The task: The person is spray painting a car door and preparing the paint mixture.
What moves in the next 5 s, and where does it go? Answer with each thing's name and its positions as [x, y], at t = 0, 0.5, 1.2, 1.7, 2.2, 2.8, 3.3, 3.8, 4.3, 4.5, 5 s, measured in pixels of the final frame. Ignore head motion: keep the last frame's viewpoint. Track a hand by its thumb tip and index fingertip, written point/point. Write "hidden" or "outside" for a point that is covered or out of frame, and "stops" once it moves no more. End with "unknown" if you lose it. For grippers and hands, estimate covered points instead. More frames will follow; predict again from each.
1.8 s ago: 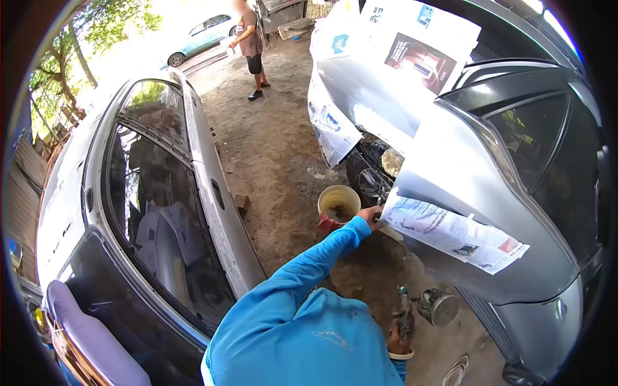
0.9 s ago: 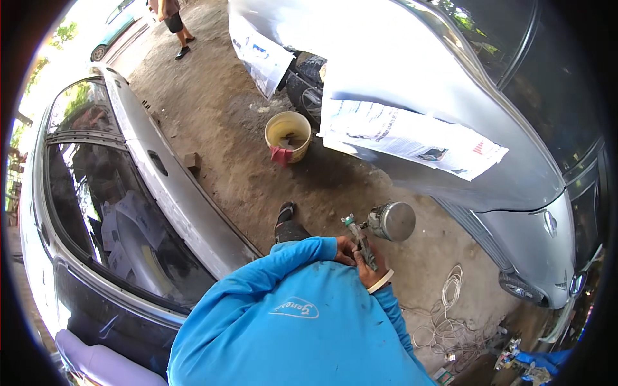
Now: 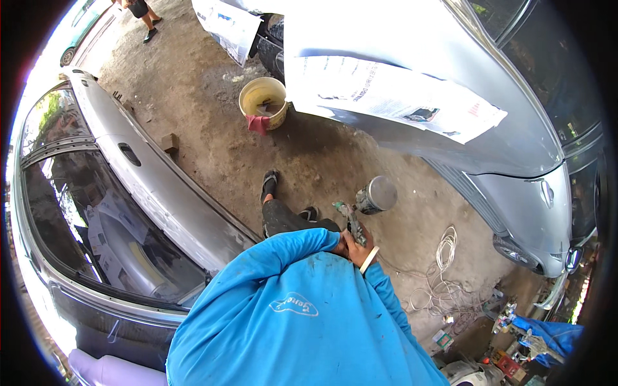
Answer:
metal paint spray gun with cup: [363, 206] [363, 207] [358, 197] [354, 191] [354, 192] [352, 191] [349, 189] [344, 190] [342, 188] stops
left hand: [352, 252]/[358, 248] [359, 253]/[365, 248] [354, 244]/[362, 240] [353, 242]/[361, 236] [353, 245]/[361, 238] [351, 235]/[359, 226] [351, 235]/[359, 227] [349, 239]/[357, 230] [345, 238]/[352, 230] stops
right hand: [346, 232]/[349, 225] [347, 233]/[350, 226] [343, 224]/[346, 218] [339, 218]/[343, 211] [340, 219]/[344, 213] [339, 221]/[343, 212] [337, 220]/[342, 212] [334, 221]/[337, 213] [332, 220]/[335, 213] stops

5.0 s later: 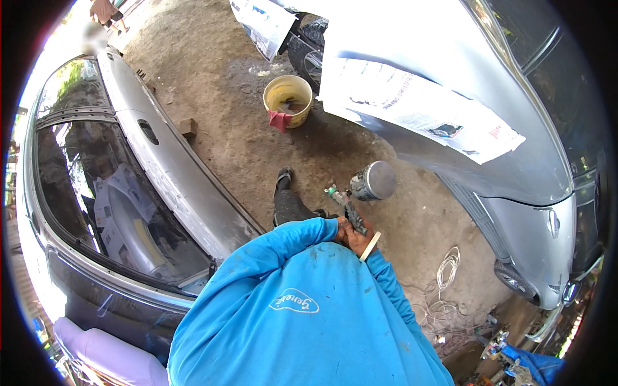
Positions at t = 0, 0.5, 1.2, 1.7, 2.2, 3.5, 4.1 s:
metal paint spray gun with cup: [358, 190] [361, 189] [379, 176] [356, 163] [372, 173] [358, 168] [357, 164]
left hand: [351, 242]/[359, 235] [339, 235]/[346, 229] [263, 170]/[265, 168] [254, 157]/[254, 157] [249, 153]/[250, 153] [250, 150]/[250, 149] [249, 149]/[249, 148]
right hand: [343, 221]/[346, 215] [341, 217]/[345, 214] [347, 183]/[350, 184] [329, 173]/[332, 175] [342, 176]/[344, 178] [329, 174]/[333, 178] [325, 171]/[332, 172]

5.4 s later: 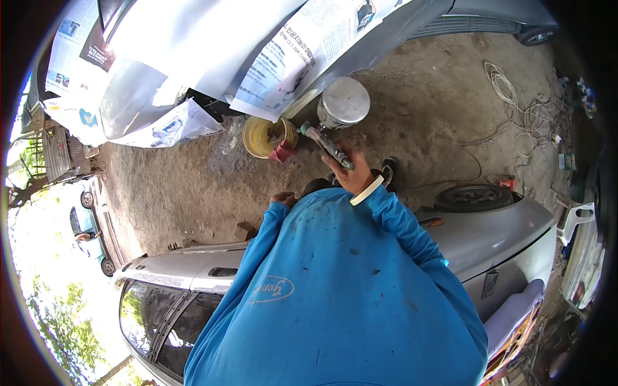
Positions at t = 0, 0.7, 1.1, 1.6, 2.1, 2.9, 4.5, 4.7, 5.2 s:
metal paint spray gun with cup: [328, 120] [364, 103] [376, 96] [364, 98] [373, 89] [335, 114] [362, 94] [339, 110] [369, 91]
left hand: [293, 194]/[293, 192] [293, 196]/[293, 194] [300, 195]/[301, 192] [319, 200]/[318, 198] [322, 207]/[322, 204] stops
right hand: [326, 158]/[332, 150] [350, 136]/[356, 134] [358, 129]/[362, 127] [357, 133]/[360, 130] [362, 119]/[365, 116] [336, 148]/[342, 141] [353, 129]/[358, 122] [338, 146]/[343, 137] [361, 126]/[364, 117]

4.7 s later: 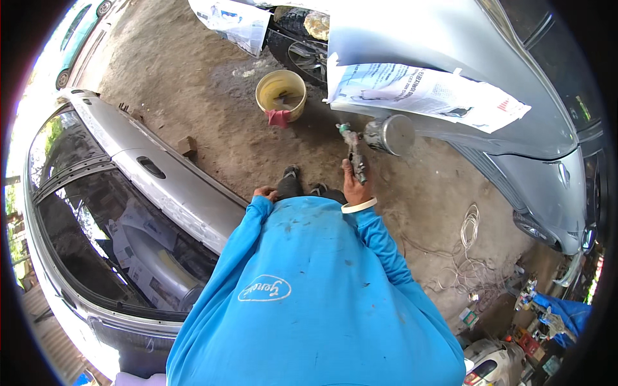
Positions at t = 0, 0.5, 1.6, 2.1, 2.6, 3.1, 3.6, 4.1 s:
metal paint spray gun with cup: [370, 140] [400, 150] [402, 150] [368, 135] [392, 144] [364, 134] [406, 148] [399, 145]
right hand: [345, 161]/[352, 158] [371, 164]/[377, 160] [372, 163]/[378, 159] [343, 158]/[349, 157] [363, 159]/[368, 157] [340, 158]/[347, 154] [376, 161]/[381, 159] [374, 161]/[377, 159]

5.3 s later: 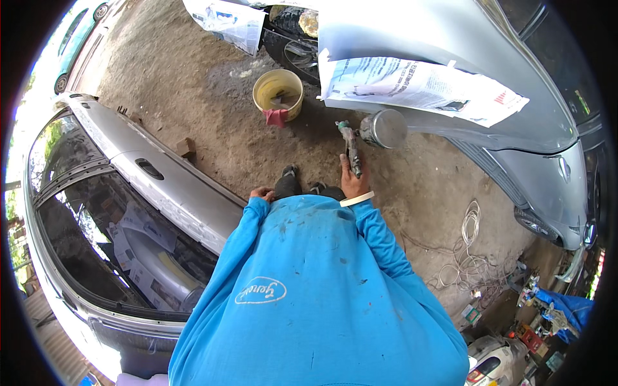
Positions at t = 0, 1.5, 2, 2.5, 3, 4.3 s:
metal paint spray gun with cup: [366, 134] [402, 146] [380, 138] [385, 141] [334, 146] [286, 94]
silver car door with newspaper masking: [470, 41] [470, 41] [470, 41] [470, 41] [474, 37] [488, 78]
left hand: [271, 191]/[273, 189] [272, 191]/[273, 188] [273, 191]/[273, 188] [272, 183]/[274, 182] [314, 54]/[306, 31] [309, 152]/[349, 108]
right hand: [341, 156]/[348, 154] [374, 158]/[377, 157] [354, 159]/[359, 156] [361, 156]/[367, 156] [316, 166]/[321, 149] [266, 113]/[278, 103]

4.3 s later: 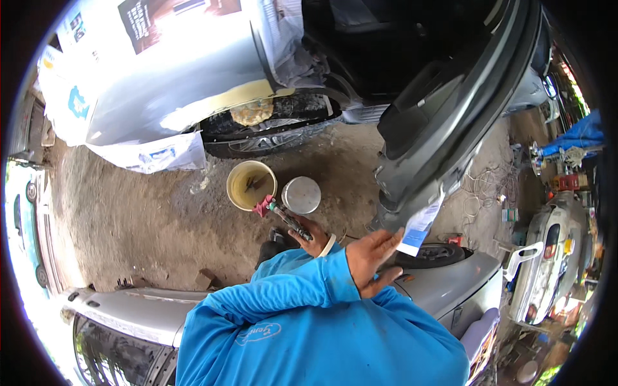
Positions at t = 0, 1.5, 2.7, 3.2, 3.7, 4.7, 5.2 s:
metal paint spray gun with cup: [293, 206] [314, 178] [330, 124] [314, 113] [318, 107] stops
silver car door with newspaper masking: [464, 121] [487, 154] stops
left hand: [395, 272]/[403, 232] [105, 267]/[128, 263] [238, 257]/[237, 258] [217, 268]/[218, 268] [219, 266]/[220, 266] [223, 271]/[224, 272] [223, 271]/[223, 271]
right hand: [290, 233]/[292, 217] [292, 199]/[296, 188] [313, 146]/[317, 143] [294, 135]/[297, 137] [302, 126]/[302, 129] stops

